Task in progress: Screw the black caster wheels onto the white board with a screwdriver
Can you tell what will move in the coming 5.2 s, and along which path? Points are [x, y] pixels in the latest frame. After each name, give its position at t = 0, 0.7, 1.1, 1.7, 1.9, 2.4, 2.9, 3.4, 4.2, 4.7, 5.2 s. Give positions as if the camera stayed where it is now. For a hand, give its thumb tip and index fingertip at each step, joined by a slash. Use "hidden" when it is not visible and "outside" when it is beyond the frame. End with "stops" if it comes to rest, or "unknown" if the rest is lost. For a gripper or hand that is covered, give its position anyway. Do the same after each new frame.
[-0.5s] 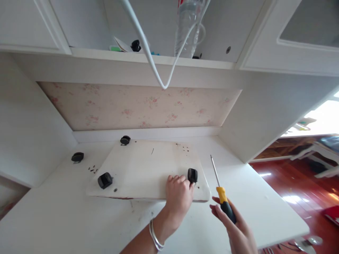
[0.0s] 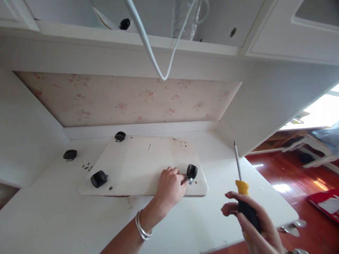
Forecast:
yellow and black screwdriver: [243, 189] [278, 201] [240, 178] [228, 172] [225, 170] [223, 170] [217, 169] [220, 169] [218, 168] stops
small dark screw: [235, 143] [212, 180] [197, 179] [194, 180] [194, 180] [196, 182] stops
left hand: [187, 181]/[187, 182] [189, 178]/[187, 181] [189, 179]/[187, 183] [189, 179]/[187, 183] [189, 179]/[188, 183] [191, 182]/[190, 186] [189, 181]/[188, 187] [179, 176]/[188, 179] [179, 174]/[189, 175] [181, 177]/[187, 179] [188, 183]/[187, 187]
right hand: [241, 213]/[238, 198] [270, 195]/[267, 192] [236, 173]/[234, 177] [225, 166]/[224, 174] [223, 164]/[222, 171] [220, 165]/[221, 174] [211, 167]/[213, 172] [216, 166]/[217, 174] [214, 166]/[215, 173] [214, 165]/[215, 173] [211, 166]/[212, 172]

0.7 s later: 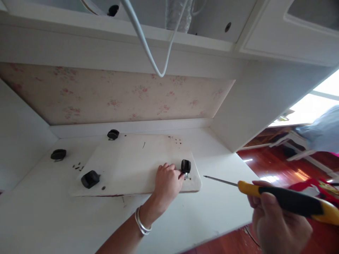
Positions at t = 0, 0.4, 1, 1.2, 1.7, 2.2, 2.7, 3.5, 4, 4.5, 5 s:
yellow and black screwdriver: [265, 194] [231, 174] [221, 168] [217, 166] [216, 167] [210, 165] [213, 165] [211, 164] [211, 164] [210, 164] [210, 162]
small dark screw: [205, 176] [191, 175] [188, 177] [188, 177] [189, 179] stops
left hand: [183, 175]/[181, 178] [183, 176]/[182, 180] [183, 176]/[182, 180] [183, 175]/[182, 179] [185, 178]/[184, 183] [183, 178]/[183, 184] [174, 174]/[183, 176] [174, 171]/[184, 172] [175, 174]/[181, 176] [182, 179]/[181, 184] [188, 168]/[191, 163]
right hand: [258, 189]/[255, 186] [227, 168]/[225, 173] [218, 163]/[216, 170] [216, 161]/[214, 167] [213, 161]/[213, 170] [205, 163]/[206, 169] [209, 163]/[210, 170] [207, 162]/[208, 169] [207, 162]/[208, 169] [204, 163]/[205, 169] [204, 163]/[216, 144]

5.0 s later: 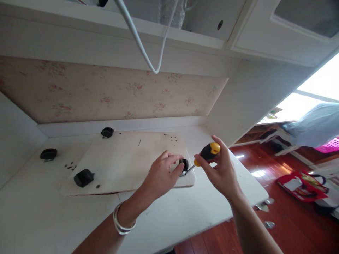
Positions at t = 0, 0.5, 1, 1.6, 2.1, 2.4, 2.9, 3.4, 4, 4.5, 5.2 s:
black caster wheel: [184, 165] [182, 175] [182, 175] [182, 175] [182, 175] [182, 175] [182, 175] [182, 175] [182, 175] [182, 175] hidden
left hand: [182, 163]/[185, 158] [213, 151]/[212, 152] [214, 148]/[219, 147] [216, 152]/[217, 145] [214, 149]/[211, 147] [214, 152]/[214, 147] [210, 152]/[211, 153] [212, 155]/[216, 156] [215, 153]/[209, 151] [212, 153]/[214, 152] [212, 151]/[208, 153]
right hand: [197, 157]/[209, 139] [198, 159]/[200, 148] [200, 157]/[202, 139] [201, 158]/[208, 138] [197, 158]/[201, 140] [198, 160]/[204, 139] [197, 161]/[198, 145] [200, 162]/[202, 146] [197, 162]/[199, 144] stops

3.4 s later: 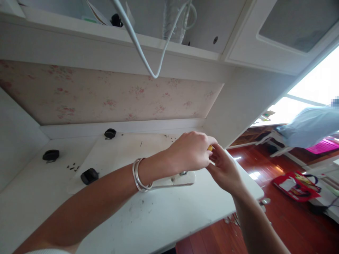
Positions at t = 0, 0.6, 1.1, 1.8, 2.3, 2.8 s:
left hand: [211, 152]/[214, 153] [213, 150]/[208, 148] [211, 150]/[212, 149] [211, 148]/[207, 150] [210, 151]/[213, 150] [209, 151]/[215, 153]

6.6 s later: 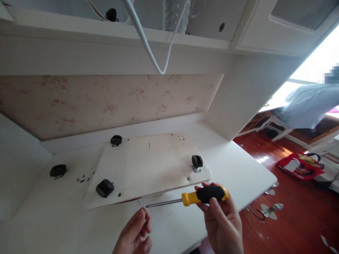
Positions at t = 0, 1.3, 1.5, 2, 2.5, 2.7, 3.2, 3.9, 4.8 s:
yellow and black screwdriver: [191, 198] [207, 210] [228, 181] [224, 160] [209, 155] [203, 155] [200, 154] [199, 154] [193, 151]
small dark screw: [146, 207] [147, 185] [178, 170] [193, 157] [190, 164] [188, 168] [187, 168] [187, 169] hidden
left hand: [145, 213]/[145, 215] [147, 207]/[151, 208] [153, 216]/[155, 224] [143, 221]/[143, 231] [143, 221]/[143, 228] [141, 224]/[141, 230] [141, 225]/[140, 230] [141, 225]/[140, 230] [140, 223]/[138, 232]
right hand: [214, 196]/[214, 186] [230, 221]/[243, 205] [239, 193]/[260, 180] [226, 166]/[242, 153] [211, 158]/[220, 141] [203, 157]/[208, 140] [199, 155]/[204, 139] [198, 155]/[203, 140] [195, 144]/[189, 134]

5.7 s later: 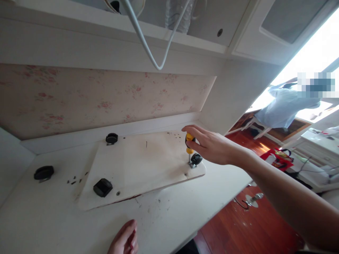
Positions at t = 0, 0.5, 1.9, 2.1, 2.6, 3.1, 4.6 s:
yellow and black screwdriver: [190, 147] [196, 145] [195, 148] [196, 147] [195, 147] [195, 149] [195, 151]
right hand: [188, 140]/[183, 132] [194, 137]/[193, 133] [192, 143]/[198, 138] [193, 144]/[199, 140] [192, 144]/[196, 138] [196, 147]/[197, 143] [191, 150]/[197, 143]

